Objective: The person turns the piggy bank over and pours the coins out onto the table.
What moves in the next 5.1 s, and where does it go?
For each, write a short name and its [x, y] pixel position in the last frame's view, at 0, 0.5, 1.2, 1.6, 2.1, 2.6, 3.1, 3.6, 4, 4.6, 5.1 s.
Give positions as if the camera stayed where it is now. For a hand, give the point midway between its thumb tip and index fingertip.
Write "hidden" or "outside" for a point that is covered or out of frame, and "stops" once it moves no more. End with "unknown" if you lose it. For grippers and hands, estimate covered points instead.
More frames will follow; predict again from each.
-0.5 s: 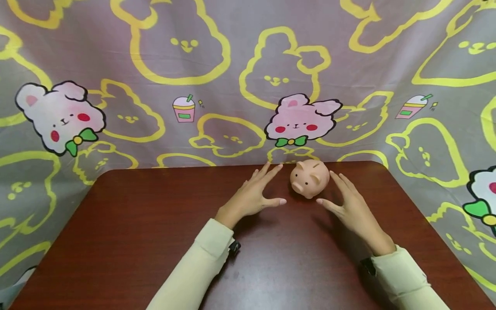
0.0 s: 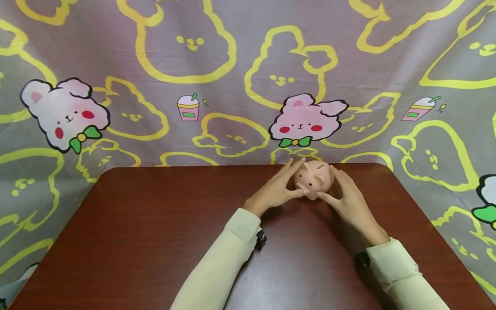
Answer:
pink piggy bank: [314, 179] [314, 178] [314, 181] [316, 182] [315, 184] [313, 186] [310, 189] [308, 192] stops
round black plug: hidden hidden hidden hidden hidden hidden hidden hidden hidden [298, 214] [303, 206]
left hand: [307, 175] [312, 172] [313, 177] [316, 180] [314, 187] [308, 189] [306, 193] [306, 194] [303, 191] [301, 187] [305, 193]
right hand: [324, 181] [319, 177] [317, 179] [318, 179] [320, 176] [319, 178] [318, 182] [321, 183] [312, 193] [306, 200] [314, 188]

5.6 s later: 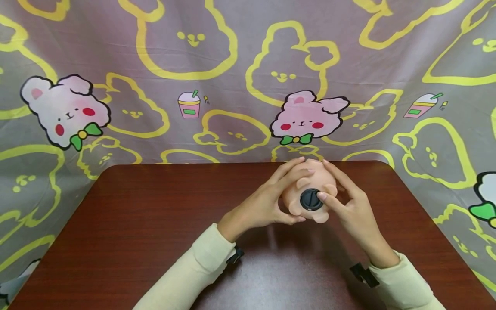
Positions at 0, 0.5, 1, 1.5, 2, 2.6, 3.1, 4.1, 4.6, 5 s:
pink piggy bank: [309, 190] [305, 188] [301, 188] [300, 189] [298, 188] [297, 188] [298, 188] [299, 191] stops
round black plug: [312, 200] [307, 194] [303, 192] [303, 192] [301, 191] [302, 193] [302, 193] [306, 197] stops
left hand: [308, 198] [304, 193] [299, 191] [300, 192] [298, 190] [300, 191] [300, 192] [302, 196] [305, 198] [305, 199]
right hand: [323, 179] [317, 184] [310, 195] [310, 195] [310, 191] [302, 196] [301, 195] [305, 196] stops

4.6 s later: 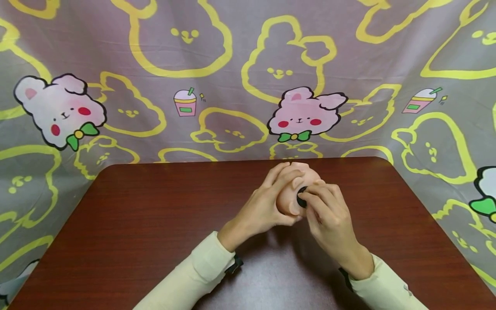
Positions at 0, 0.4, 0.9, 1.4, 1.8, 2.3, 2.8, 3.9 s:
round black plug: [304, 196] [305, 198] [305, 198] [305, 198] [305, 198] [306, 199] [314, 202] [334, 205]
left hand: [302, 196] [303, 197] [302, 197] [302, 197] [302, 198] [302, 199] [300, 198] [291, 196]
right hand: [306, 198] [305, 196] [306, 196] [305, 196] [306, 196] [306, 198] [316, 203] [337, 203]

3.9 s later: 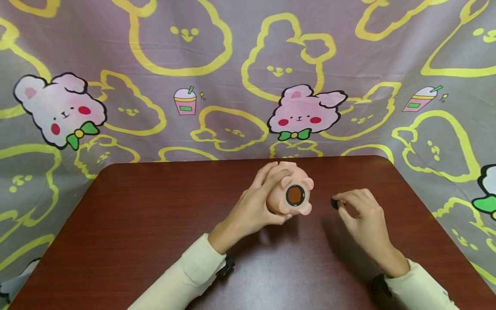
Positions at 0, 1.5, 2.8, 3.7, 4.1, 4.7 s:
round black plug: [335, 203] [351, 204] hidden hidden [351, 203] [351, 203]
left hand: [291, 194] [289, 193] [289, 202] [291, 202] [284, 187] [285, 189]
right hand: [338, 201] [352, 201] [308, 176] [300, 180] [298, 182] [294, 188]

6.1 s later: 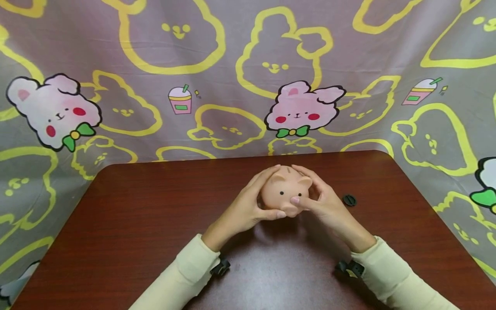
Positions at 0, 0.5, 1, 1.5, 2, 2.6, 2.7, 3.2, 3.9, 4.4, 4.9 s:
pink piggy bank: [285, 192] [283, 194] [282, 193] [281, 193] [279, 191] [276, 188] [277, 189] [278, 189] [277, 193] [278, 190] [279, 187]
left hand: [284, 189] [284, 192] [281, 194] [280, 192] [276, 190] [273, 190] [273, 189] [273, 181] [273, 181] [276, 192] [276, 200]
right hand: [292, 182] [288, 189] [288, 188] [286, 188] [280, 188] [275, 192] [276, 189] [288, 176] [283, 183] [280, 187] [281, 196]

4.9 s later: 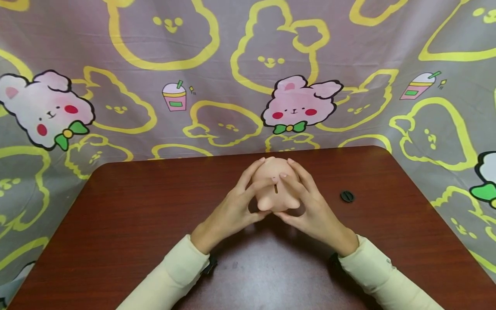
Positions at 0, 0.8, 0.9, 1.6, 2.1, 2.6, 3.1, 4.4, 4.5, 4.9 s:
pink piggy bank: [276, 184] [275, 193] [274, 195] [272, 192] [272, 193] [270, 187] [269, 184] [273, 190] stops
left hand: [273, 198] [269, 198] [269, 198] [265, 182] [268, 186] [265, 187] [263, 184] [278, 191] [278, 189] [273, 181]
right hand: [277, 194] [279, 196] [280, 194] [278, 181] [279, 184] [270, 188] [270, 183] [277, 189] [278, 187] [280, 181]

